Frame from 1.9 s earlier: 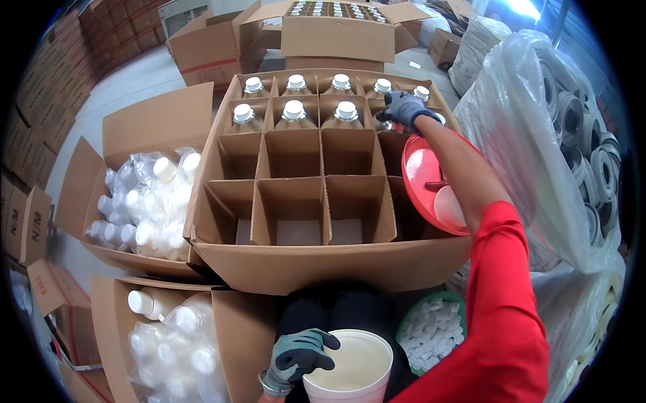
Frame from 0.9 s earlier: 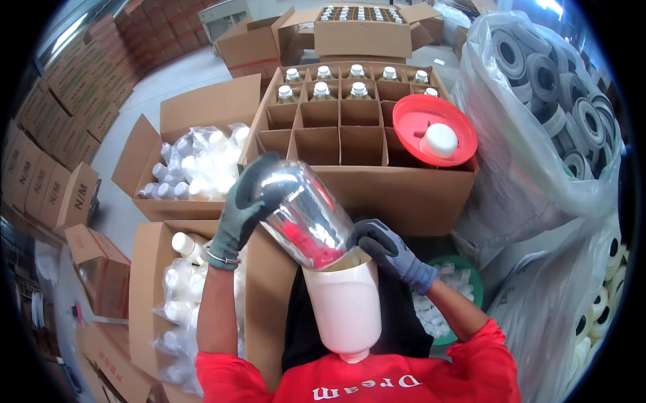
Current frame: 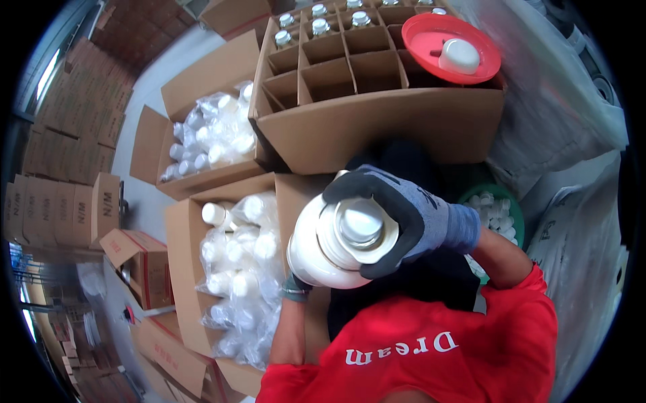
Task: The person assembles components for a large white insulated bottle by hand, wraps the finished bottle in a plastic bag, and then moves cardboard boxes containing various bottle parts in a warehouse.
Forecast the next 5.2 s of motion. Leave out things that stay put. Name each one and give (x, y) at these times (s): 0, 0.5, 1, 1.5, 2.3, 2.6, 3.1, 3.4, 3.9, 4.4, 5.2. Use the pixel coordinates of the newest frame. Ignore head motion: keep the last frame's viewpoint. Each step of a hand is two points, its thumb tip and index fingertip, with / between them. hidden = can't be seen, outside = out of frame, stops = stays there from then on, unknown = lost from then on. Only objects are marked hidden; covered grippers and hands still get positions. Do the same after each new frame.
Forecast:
white insulated bottle shell with handle: (331, 242) (352, 178) (355, 170) (359, 192) (381, 251) (394, 250) (386, 248) (386, 248) (386, 248) (386, 248) (388, 265)
silver glass vacuum liner: (360, 224) (384, 150) (381, 132) (385, 163) (363, 205) (372, 214) (377, 217) stops
cream round bottle base with black center: hidden hidden hidden hidden hidden hidden (406, 99) (358, 92) (342, 109) (347, 117) (377, 222)
left hand: (312, 241)/(315, 230) (338, 197)/(340, 186) (362, 218)/(363, 208) (339, 214)/(337, 198) (352, 218)/(365, 196) (375, 205)/(378, 174) (388, 130)/(384, 100) (357, 134)/(328, 106) (317, 144)/(332, 113) (382, 173)/(347, 112) (371, 265)/(375, 211)
right hand: (364, 273)/(334, 192) (369, 186)/(366, 88) (329, 136)/(340, 65) (360, 175)/(334, 85) unknown

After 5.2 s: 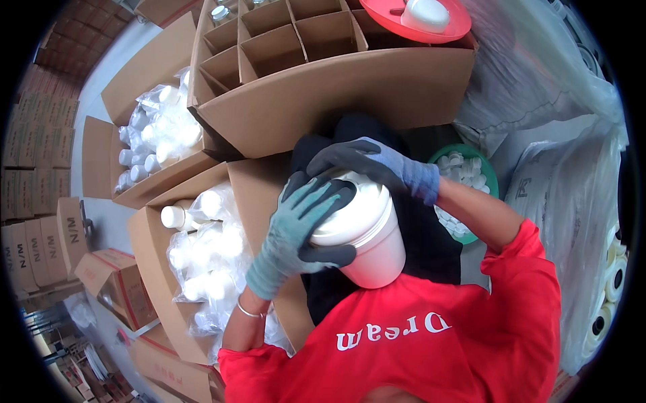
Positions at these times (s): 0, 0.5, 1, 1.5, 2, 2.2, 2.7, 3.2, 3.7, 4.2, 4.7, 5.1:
white insulated bottle shell with handle: (369, 250) (362, 245) (364, 244) (367, 247) (358, 244) (356, 237) (365, 249) (391, 264) (422, 219) (427, 230) (428, 190) (408, 177)
cream round bottle base with black center: (349, 205) (338, 197) (345, 191) (341, 184) (341, 181) (339, 169) (354, 191) (454, 241) (477, 205) (479, 178) (469, 154) (462, 142)
left hand: (350, 254)/(346, 193) (336, 239)/(338, 186) (357, 219)/(341, 179) (336, 196)/(328, 174) (338, 207)/(329, 165) (332, 180)/(327, 157) (347, 222)/(335, 178) (353, 235)/(362, 231) (353, 215)/(366, 193) (362, 196)/(369, 174) (360, 193)/(370, 171) (357, 191)/(368, 169)
right hand: (338, 174)/(320, 173) (322, 169)/(318, 164) (332, 166)/(311, 161) (351, 182)/(338, 162) (357, 202)/(350, 158) (352, 171)/(350, 148) (381, 216)/(350, 174) (452, 253)/(460, 209) (473, 180)/(454, 153) (483, 163)/(451, 130) (455, 124)/(432, 113) (459, 139)/(421, 113)

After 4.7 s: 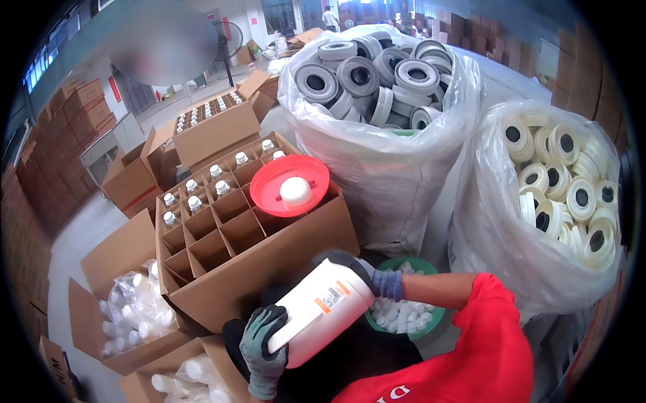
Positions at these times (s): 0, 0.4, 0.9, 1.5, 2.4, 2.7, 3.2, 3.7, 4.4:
white insulated bottle shell with handle: (318, 314) (296, 312) (297, 318) (297, 353) (211, 309) (248, 337) (313, 363) (324, 375) (326, 370)
cream round bottle base with black center: (350, 275) (333, 273) (334, 275) (285, 320) (134, 310) (189, 311) (295, 326) (325, 342) (331, 326)
white cup-shaped bottle cap: (295, 192) (295, 192) (295, 192) (295, 192) (297, 289) (326, 358) hidden hidden outside
red two-pronged wrench: (275, 196) (275, 196) (275, 196) (275, 196) (275, 196) (281, 195) (290, 262) (350, 328) (322, 306)
left hand: (276, 333)/(278, 318) (275, 332)/(276, 317) (260, 331)/(258, 317) (272, 380)/(265, 359) (244, 339)/(229, 329) (242, 366)/(235, 357) (271, 363)/(269, 350) (286, 367)/(284, 349) (285, 372)/(281, 358)
right hand: (327, 263)/(313, 264) (323, 274)/(302, 269) (317, 264)/(297, 264) (263, 269)/(263, 258) (294, 271)/(280, 279) (271, 205)/(272, 191) (289, 277)/(265, 271) (327, 326)/(304, 340) (321, 321)/(318, 308)

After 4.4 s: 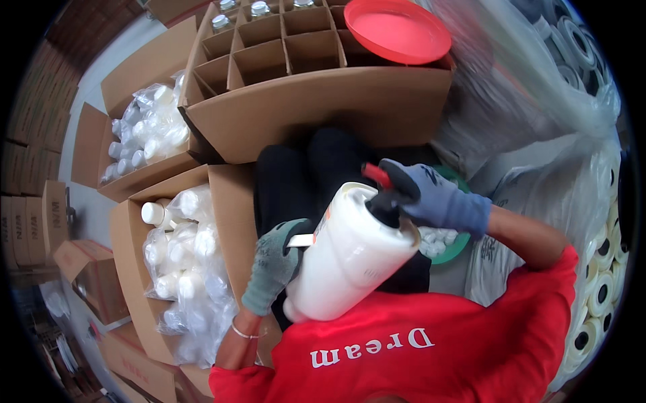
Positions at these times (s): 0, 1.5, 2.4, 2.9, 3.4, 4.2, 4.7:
white insulated bottle shell with handle: (345, 260) (331, 241) (332, 249) (332, 249) (332, 249) (335, 241) (319, 243)
white cup-shaped bottle cap: (293, 308) (308, 179) (318, 177) (318, 177) (318, 177) (317, 174) (285, 184)
red two-pronged wrench: (384, 182) (403, 32) stops
clear plastic bag: hidden (272, 87) (291, 77) (314, 96) (283, 125) (323, 202) (307, 226)
left hand: (299, 242)/(304, 222) (307, 265)/(326, 245) (281, 109)/(262, 81) (252, 138)/(270, 126) (243, 147)/(244, 134) (288, 295)/(297, 275) (280, 256)/(257, 224)
right hand: (381, 203)/(385, 185) outside (287, 89)/(282, 80) (338, 98)/(336, 93) (335, 127)/(337, 120) (395, 297)/(385, 288) (396, 304)/(393, 295)

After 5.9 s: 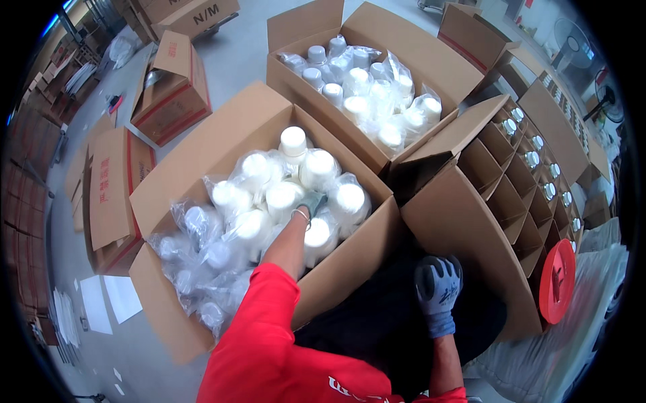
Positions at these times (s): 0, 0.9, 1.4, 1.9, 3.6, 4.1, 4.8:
white insulated bottle shell with handle: (293, 161) (353, 118) (477, 275) (408, 332) (425, 357) (366, 326) (484, 302)
white cup-shaped bottle cap: (294, 140) (382, 143) (499, 365) (560, 305) stops
silver glass vacuum liner: (580, 263) (580, 263) (580, 263) (580, 263) (485, 292) (402, 360) (507, 311)
left hand: (326, 199)/(322, 195) (354, 170)/(345, 165) (433, 322)/(440, 309) (388, 331)/(394, 324) (503, 274)/(512, 231) (330, 298)/(338, 277) (427, 299)/(443, 274)
right hand: (420, 272)/(424, 265) (432, 265)/(463, 232) (466, 383)/(494, 371) (570, 281)/(578, 273) (479, 327)/(482, 312) (392, 399)/(453, 352) (519, 362)/(571, 323)

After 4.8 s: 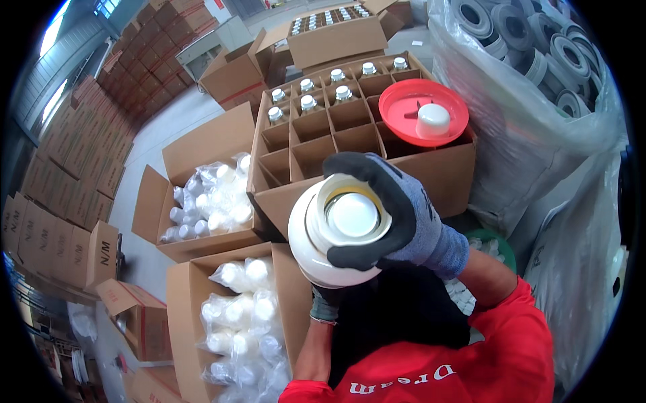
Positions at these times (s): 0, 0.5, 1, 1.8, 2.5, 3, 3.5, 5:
white insulated bottle shell with handle: (331, 237) (329, 223) (346, 241) (352, 221) (372, 303) (376, 302) (376, 302) (376, 310)
silver glass vacuum liner: (353, 216) (352, 180) (363, 218) (420, 202) (387, 246) (364, 273) (364, 273) hidden
cream round bottle base with black center: hidden hidden hidden hidden hidden (507, 157) (359, 183) (357, 262)
left hand: (352, 266)/(333, 244) (353, 261)/(341, 244) (363, 286)/(356, 271) (312, 252)/(311, 239) (363, 264)/(349, 260) (418, 212)/(414, 167) (364, 215)/(349, 179) (350, 298)/(358, 252)
right hand: (335, 254)/(337, 166) (316, 207)/(333, 139) (307, 226)/(303, 155) (395, 235)/(402, 161) unknown

